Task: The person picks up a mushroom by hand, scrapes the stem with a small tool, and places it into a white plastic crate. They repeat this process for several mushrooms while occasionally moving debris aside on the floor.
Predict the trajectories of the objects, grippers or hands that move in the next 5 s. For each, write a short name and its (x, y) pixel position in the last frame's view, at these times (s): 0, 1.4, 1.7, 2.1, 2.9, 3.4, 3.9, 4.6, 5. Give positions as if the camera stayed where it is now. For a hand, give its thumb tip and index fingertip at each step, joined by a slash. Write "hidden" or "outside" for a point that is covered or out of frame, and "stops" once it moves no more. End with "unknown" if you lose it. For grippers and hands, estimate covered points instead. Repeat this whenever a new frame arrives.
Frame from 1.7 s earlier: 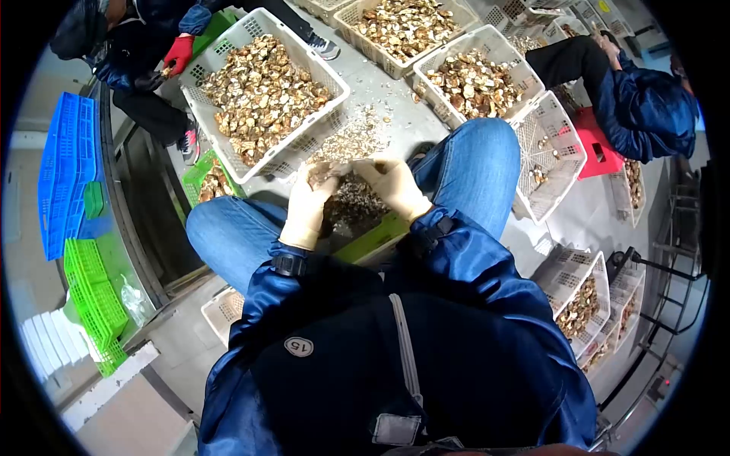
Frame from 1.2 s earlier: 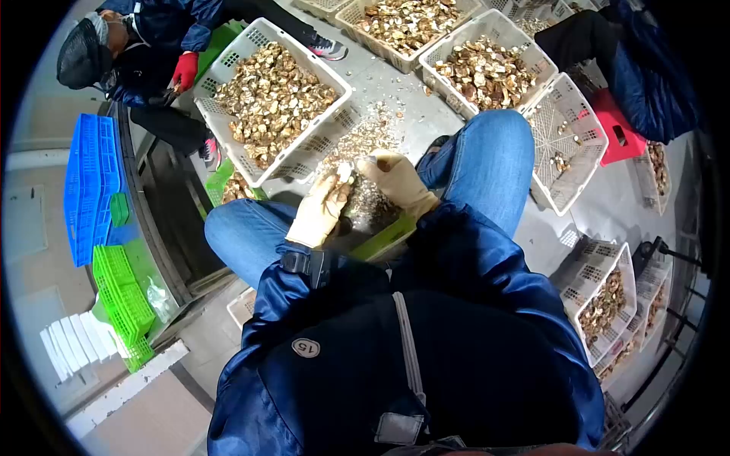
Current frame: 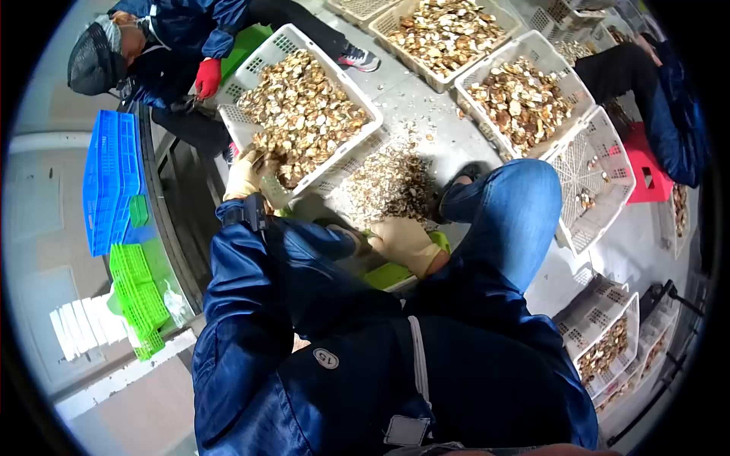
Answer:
small paring knife: (360, 236) hidden hidden hidden (365, 222) stops
handful of brown mushrooms: (265, 162) (346, 199) (348, 235) (338, 227) (357, 240) stops
left hand: (255, 148)/(257, 140) (334, 192)/(344, 177) (351, 227)/(355, 211) (342, 232)/(340, 208) (352, 221)/(361, 225) (360, 226)/(362, 212) (347, 212)/(365, 229) (348, 213)/(367, 220) (344, 212)/(362, 223)
right hand: (371, 238)/(381, 237) (372, 215)/(374, 207) (378, 227)/(383, 228) (378, 226)/(383, 225) (370, 219)/(376, 224) (371, 219)/(383, 230) (374, 216)/(382, 225) (381, 214)/(386, 227) (372, 221)/(374, 220)

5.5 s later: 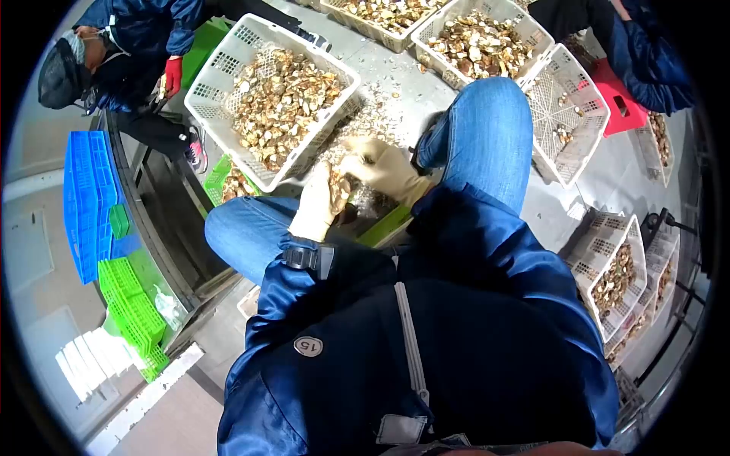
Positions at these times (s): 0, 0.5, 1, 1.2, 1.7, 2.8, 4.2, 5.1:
small paring knife: (340, 161) (352, 153) (364, 145) (360, 154) (351, 177) (334, 181) (345, 168) (351, 166)
handful of brown mushrooms: (338, 186) (334, 180) (341, 153) (354, 108) hidden hidden hidden hidden
handful of brown mushrooms: hidden hidden hidden hidden hidden (271, 106) (338, 181) (336, 183)
left hand: (322, 161)/(340, 170) (320, 169)/(333, 173) (341, 152)/(339, 136) (360, 100)/(358, 79) (346, 99)/(351, 92) (274, 96)/(274, 94) (337, 180)/(329, 159) (341, 186)/(336, 167)
right hand: (351, 157)/(357, 166) (350, 158)/(354, 168) (371, 146)/(380, 150) (372, 152)/(377, 154) (359, 163)/(366, 166) (342, 179)/(345, 178) (353, 166)/(371, 176) (354, 167)/(369, 177)

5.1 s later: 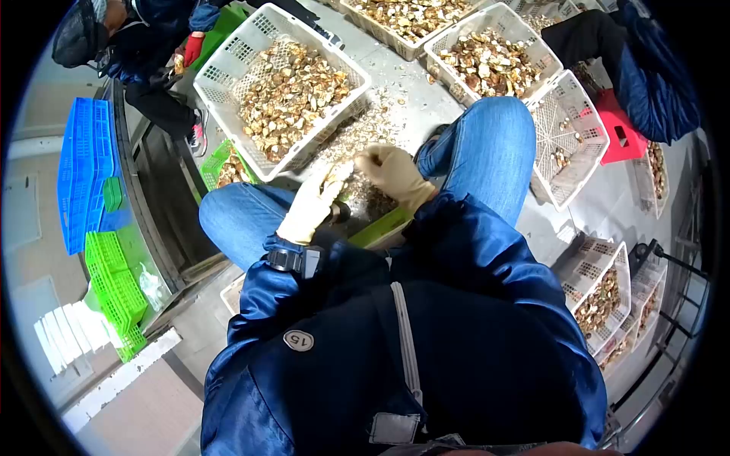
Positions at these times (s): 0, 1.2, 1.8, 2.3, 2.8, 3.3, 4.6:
left hand: (341, 182)/(338, 163) (337, 185)/(337, 162) (334, 184)/(339, 163) (339, 188)/(336, 165) (344, 186)/(335, 166) (341, 179)/(337, 164) (327, 171)/(340, 164)
right hand: (356, 165)/(370, 177) (355, 168)/(368, 176) (352, 166)/(368, 173) (357, 165)/(366, 172) (353, 163)/(363, 170) (356, 158)/(358, 162) (356, 158)/(358, 160)

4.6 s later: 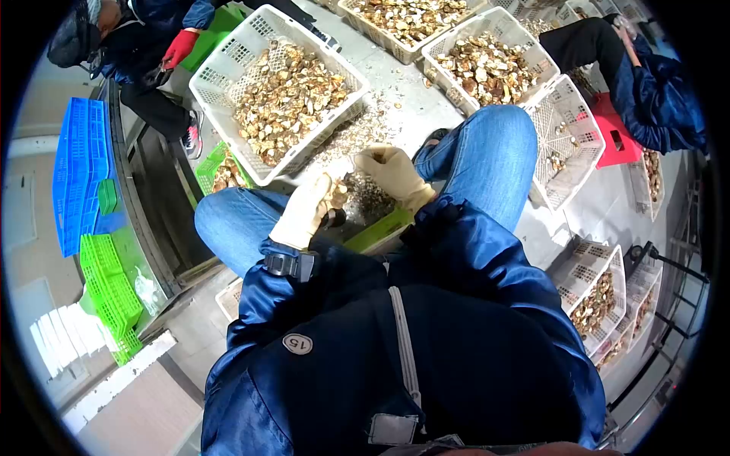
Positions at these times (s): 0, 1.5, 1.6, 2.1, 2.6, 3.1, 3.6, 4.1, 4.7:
handful of brown mushrooms: (334, 190) (327, 191) (328, 189) (342, 188) (337, 175) stops
left hand: (325, 177)/(338, 169) (319, 172)/(332, 178) (320, 175)/(335, 177) (332, 172)/(345, 170) (340, 180)/(334, 154) (342, 182)/(339, 159) (341, 182)/(340, 160) (339, 177)/(339, 157) (327, 168)/(334, 156)
right hand: (353, 163)/(356, 165) (358, 161)/(365, 173) (358, 164)/(367, 175) (359, 164)/(361, 153) (361, 162)/(365, 159) (360, 161)/(366, 160) (358, 162)/(362, 155) stops

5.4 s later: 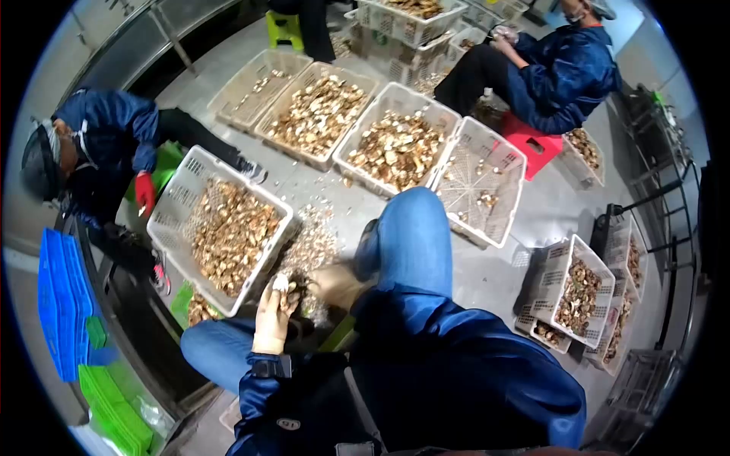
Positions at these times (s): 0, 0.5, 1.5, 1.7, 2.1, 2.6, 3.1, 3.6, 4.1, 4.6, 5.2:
small paring knife: hidden hidden (295, 316) (296, 294) (292, 291) (285, 287) (290, 288) stops
handful of brown mushrooms: (286, 291) (280, 198) hidden hidden hidden hidden hidden hidden hidden hidden hidden
handful of brown mushrooms: hidden hidden hidden hidden (216, 220) (270, 295) (278, 301) (279, 297) stops
left hand: (277, 291)/(278, 278) (266, 194)/(281, 186) (211, 229)/(211, 220) (222, 215)/(221, 205) (220, 228)/(215, 221) (274, 299)/(267, 282) (286, 306)/(278, 288) (287, 302)/(278, 284) (283, 301)/(268, 280) stops
right hand: (311, 284)/(317, 284) (312, 301)/(314, 298) (304, 313)/(308, 310) (301, 313)/(304, 311) (292, 300)/(295, 299) (291, 291)/(290, 282) (294, 292)/(296, 290) (295, 288)/(296, 288) stops

